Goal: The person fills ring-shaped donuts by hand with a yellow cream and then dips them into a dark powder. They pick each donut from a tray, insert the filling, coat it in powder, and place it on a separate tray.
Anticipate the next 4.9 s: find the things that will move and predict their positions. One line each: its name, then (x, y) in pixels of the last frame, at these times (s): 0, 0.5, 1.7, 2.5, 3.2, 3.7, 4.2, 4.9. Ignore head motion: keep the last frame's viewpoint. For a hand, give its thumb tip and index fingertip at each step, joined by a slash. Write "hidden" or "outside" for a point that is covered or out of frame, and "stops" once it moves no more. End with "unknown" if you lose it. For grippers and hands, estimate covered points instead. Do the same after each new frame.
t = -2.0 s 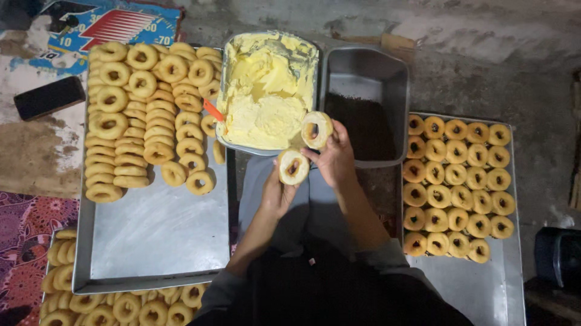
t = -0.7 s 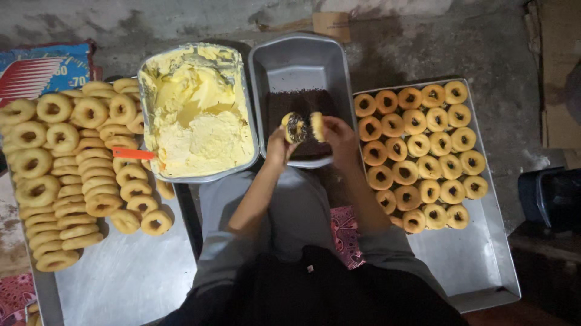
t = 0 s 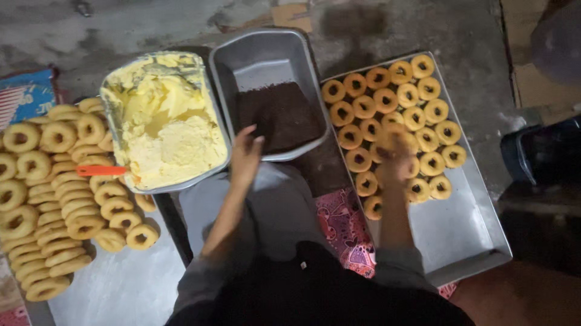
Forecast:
ring donut: (393, 139) (468, 179) (434, 178) stops
ring donut: (142, 237) (142, 237) (162, 247) (148, 160) (135, 182) (178, 169) (284, 111) (270, 111)
ring donut: (125, 222) (125, 222) (132, 240) (166, 212) (165, 201) (182, 182) (261, 120) (271, 121)
left hand: (258, 141)/(252, 129) (163, 210)/(160, 208) (143, 248)/(137, 236) (144, 219)/(157, 206) (149, 210)/(155, 197) (172, 192)/(177, 181) (255, 120)/(254, 117) (256, 116)/(266, 115)
right hand: (404, 145)/(399, 138) (471, 169)/(464, 176) (217, 204)/(213, 198) (159, 175)/(147, 170) (156, 193)/(146, 188) (199, 176)/(188, 170) (296, 110)/(294, 109) (282, 114)/(282, 106)

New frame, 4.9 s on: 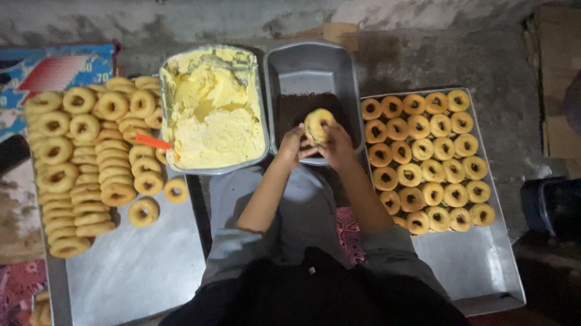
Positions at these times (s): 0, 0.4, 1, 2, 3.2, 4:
ring donut: (319, 125) (436, 238) (382, 219) stops
ring donut: (176, 190) (176, 190) (176, 190) (161, 187) (187, 208) (198, 162)
ring donut: (148, 183) (148, 183) (148, 183) (144, 184) (188, 198) (196, 188)
left hand: (301, 128)/(309, 128) (236, 192)/(227, 186) (267, 200)/(257, 181) (158, 185)/(134, 184) (168, 201)/(188, 190) (172, 194)/(187, 180)
right hand: (327, 130)/(327, 122) (434, 234)/(438, 230) (412, 242)/(413, 245) (427, 233)/(428, 232) (200, 222)/(188, 205) (200, 172)/(192, 160)

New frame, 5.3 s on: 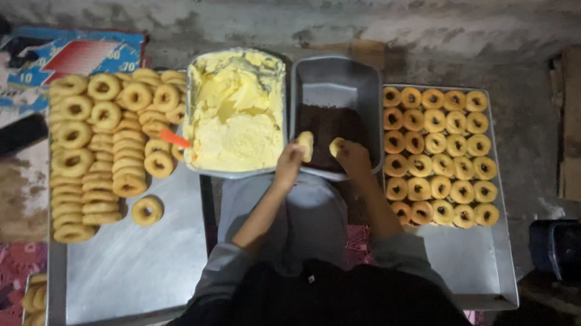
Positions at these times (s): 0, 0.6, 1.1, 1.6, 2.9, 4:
ring donut: (338, 148) (324, 133) (421, 196) (417, 226) stops
ring donut: (305, 146) (320, 143) hidden hidden hidden hidden
ring donut: (147, 211) (147, 211) (147, 211) (147, 211) (266, 180) (230, 153)
ring donut: (159, 164) (159, 164) (159, 164) (159, 164) (231, 215) (214, 186)
left hand: (302, 150)/(303, 147) (312, 139)/(320, 135) (271, 169)/(266, 163) (264, 206)/(246, 186) (232, 214)/(217, 206) (196, 187)/(210, 174)
right hand: (341, 149)/(341, 142) (335, 141)/(341, 129) (422, 201)/(424, 196) (422, 224)/(428, 231) (262, 194)/(261, 180) (227, 168)/(221, 160)

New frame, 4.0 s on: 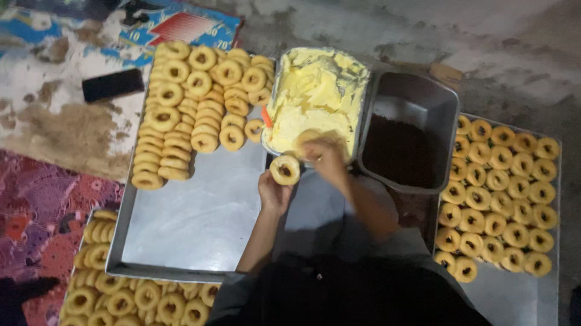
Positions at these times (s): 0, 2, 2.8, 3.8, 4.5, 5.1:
ring donut: (309, 142) (539, 276) (491, 279) stops
ring donut: (232, 138) (232, 138) (230, 129) (300, 151) (303, 155) (412, 165)
ring donut: hidden hidden hidden (282, 180) (290, 171) (384, 164)
left hand: (268, 166)/(282, 158) (358, 165)/(357, 154) (242, 140)/(232, 132) (266, 170)/(279, 169) (273, 165)/(287, 158) (377, 159)/(379, 156)
right hand: (304, 156)/(302, 147) (533, 268)/(542, 271) (502, 220)/(526, 236) (303, 164)/(300, 151) (311, 163)/(306, 151) (416, 166)/(417, 160)

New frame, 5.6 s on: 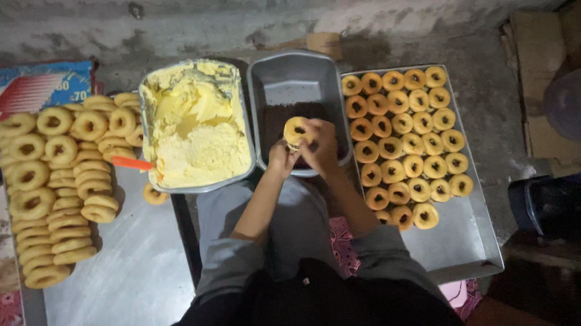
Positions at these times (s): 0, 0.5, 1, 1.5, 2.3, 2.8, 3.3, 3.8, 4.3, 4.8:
ring donut: (298, 130) (457, 183) (446, 206) (448, 215) (443, 212) stops
ring donut: (97, 214) (97, 214) (97, 214) (121, 212) (195, 229) (181, 217) (174, 193) (185, 165) (182, 192) (255, 159)
ring donut: (102, 203) (102, 203) (102, 203) (95, 213) (215, 224) (185, 206) (193, 205) (192, 196) (195, 198) (261, 173)
left hand: (287, 137)/(295, 132) (238, 154)/(222, 138) (130, 215)/(133, 221) (107, 215)/(101, 217) (183, 229)/(178, 219) (169, 211)/(187, 197) (179, 203)/(185, 191) (178, 205)/(184, 191) (184, 202)/(190, 188) (250, 173)/(257, 162)
right hand: (305, 137)/(314, 120) (459, 180)/(459, 175) (454, 201)/(460, 206) (416, 183)/(435, 182) (213, 213)/(206, 202) (191, 229)/(180, 214) (195, 193)/(185, 190) (200, 180)/(188, 176) (205, 194)/(190, 189) (274, 165)/(269, 158)

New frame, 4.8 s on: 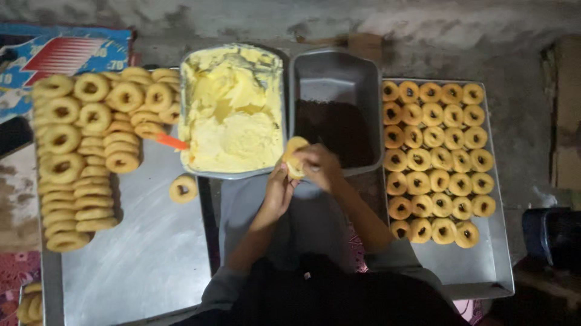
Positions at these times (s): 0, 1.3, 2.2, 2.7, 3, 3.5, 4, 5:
ring donut: (296, 151) (440, 174) (488, 230) (474, 232) stops
ring donut: (182, 189) (182, 189) (182, 189) (145, 162) (174, 193) (220, 151) (226, 145) (225, 182)
ring donut: (122, 162) (122, 162) (122, 162) (118, 162) (168, 194) (209, 201) (217, 186) (220, 184)
left hand: (283, 166)/(290, 156) (314, 134)/(317, 125) (154, 190)/(144, 195) (141, 158)/(129, 153) (170, 188)/(159, 193) (190, 197)/(209, 194) (201, 190)/(213, 179) (211, 191)/(219, 174)
right hand: (310, 160)/(307, 153) (436, 182)/(438, 172) (501, 217)/(522, 246) (469, 210)/(483, 219) (308, 191)/(308, 185) (230, 159)/(225, 157) (230, 161)/(227, 158) (236, 192)/(237, 171)

